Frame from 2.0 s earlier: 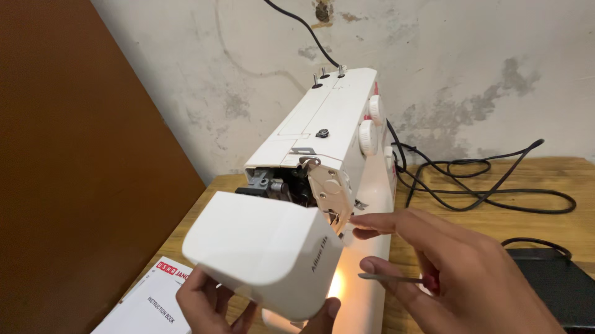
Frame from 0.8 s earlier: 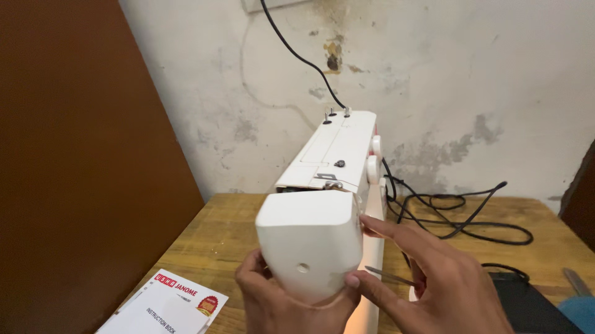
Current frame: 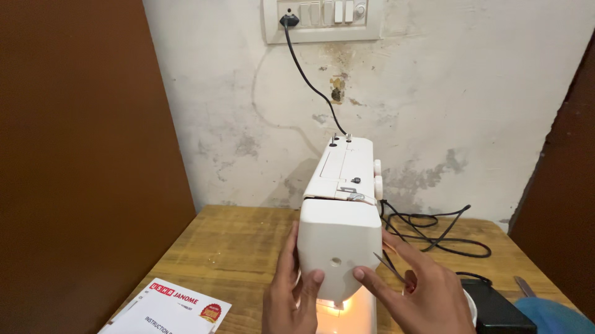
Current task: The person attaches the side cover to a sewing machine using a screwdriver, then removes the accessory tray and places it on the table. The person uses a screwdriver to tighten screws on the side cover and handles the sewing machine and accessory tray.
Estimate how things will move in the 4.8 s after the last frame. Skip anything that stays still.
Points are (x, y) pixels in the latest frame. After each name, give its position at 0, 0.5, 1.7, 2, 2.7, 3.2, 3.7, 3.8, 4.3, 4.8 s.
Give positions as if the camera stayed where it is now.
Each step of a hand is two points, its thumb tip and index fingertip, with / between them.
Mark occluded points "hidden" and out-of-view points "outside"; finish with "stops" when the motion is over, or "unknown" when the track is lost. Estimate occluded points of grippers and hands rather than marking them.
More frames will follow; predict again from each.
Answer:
white sewing machine side cover: (339, 246) (345, 242) (343, 238) (345, 241) (339, 239) (337, 238) (336, 236) (336, 235) (335, 238) (338, 234)
red-handled screwdriver: (400, 277) (400, 276) (398, 274) (399, 277) (385, 281) (378, 280) (379, 279) (379, 274) (383, 277) outside
left hand: (323, 268)/(292, 227) (324, 268)/(299, 222) (327, 272)/(298, 216) (330, 287)/(296, 219) (325, 290)/(307, 259) (325, 287)/(306, 258) (324, 283)/(307, 261) (324, 283)/(308, 261) (325, 287)/(304, 245) (328, 288)/(303, 245)
right hand: (359, 274)/(385, 238) (349, 268)/(385, 229) (351, 257)/(387, 227) (354, 258)/(388, 229) (346, 264)/(378, 225) (343, 268)/(371, 229) (344, 263)/(376, 223) (349, 265)/(381, 228) (344, 265)/(379, 229) outside

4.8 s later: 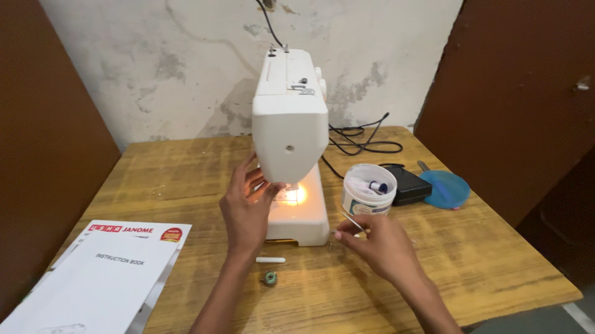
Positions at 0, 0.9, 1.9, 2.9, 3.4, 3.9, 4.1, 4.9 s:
red-handled screwdriver: (363, 229) (353, 225) (322, 174) (325, 167) (310, 167) (316, 168) (313, 167) (303, 166)
small metal screw: (330, 246) hidden (289, 152) (286, 149) (287, 149) (287, 148) (286, 148) hidden
right hand: (336, 236)/(343, 232) (322, 221)/(337, 221) (292, 160)/(298, 153) (288, 153)/(296, 147) (293, 152)/(300, 148) (291, 148)/(303, 147) (290, 148)/(301, 149) (296, 156)/(298, 151)

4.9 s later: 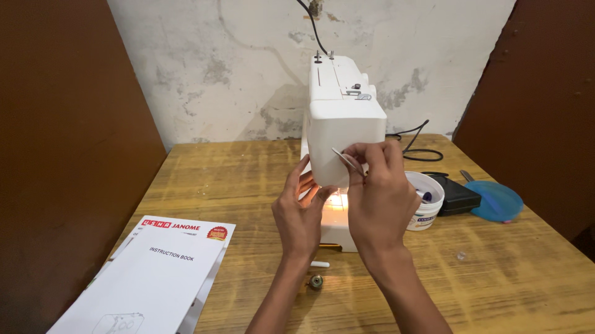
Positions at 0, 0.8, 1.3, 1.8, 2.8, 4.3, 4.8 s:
red-handled screwdriver: (359, 172) (358, 170) (367, 176) (362, 182) (360, 185) (400, 187) (371, 201)
right hand: (351, 161)/(354, 155) (352, 160)/(357, 154) (349, 159)/(356, 156) (345, 159)/(354, 156) (345, 158)/(354, 155) (380, 186)/(382, 184) (365, 214)/(367, 189)

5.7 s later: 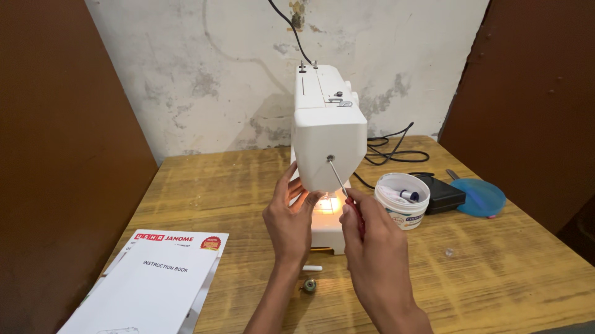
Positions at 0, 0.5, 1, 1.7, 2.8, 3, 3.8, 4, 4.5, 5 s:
red-handled screwdriver: (347, 196) (345, 196) (345, 196) (347, 195) (342, 189) (341, 187) (341, 181) (340, 184) (340, 183) (344, 180)
right hand: (347, 210)/(352, 194) (338, 206)/(343, 190) (341, 206)/(345, 190) (342, 204)/(344, 184) (346, 195)/(355, 194) (346, 189)/(353, 193) (339, 184)/(338, 202) (344, 182)/(335, 212) (338, 186)/(351, 190) (347, 183)/(348, 196)

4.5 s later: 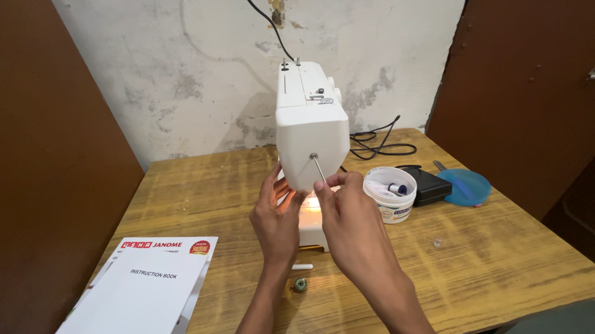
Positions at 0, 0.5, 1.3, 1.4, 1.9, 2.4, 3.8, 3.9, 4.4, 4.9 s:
red-handled screwdriver: (324, 179) (327, 176) (327, 178) (327, 175) (321, 171) (324, 173) (326, 177) (325, 179) (344, 192) (340, 193)
right hand: (321, 182)/(335, 186) (329, 179)/(332, 192) (325, 182)/(332, 187) (327, 179)/(333, 188) (327, 170)/(341, 176) (325, 182)/(338, 180) (334, 176)/(330, 172) (333, 177)/(325, 174) (340, 200)/(347, 195) (332, 190)/(338, 184)

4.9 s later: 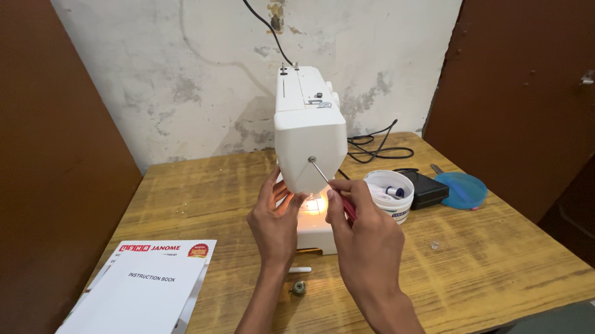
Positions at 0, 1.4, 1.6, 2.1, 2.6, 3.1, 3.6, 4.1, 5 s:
red-handled screwdriver: (339, 196) (326, 177) (324, 180) (321, 175) (354, 169) (355, 161) (356, 162) (355, 164) (382, 198)
right hand: (331, 193)/(337, 187) (330, 179)/(338, 181) (328, 182)/(332, 187) (323, 183)/(339, 189) (349, 170)/(354, 176) (324, 160)/(346, 179) (326, 163)/(345, 181) (325, 164)/(345, 155) (363, 191)/(369, 181)

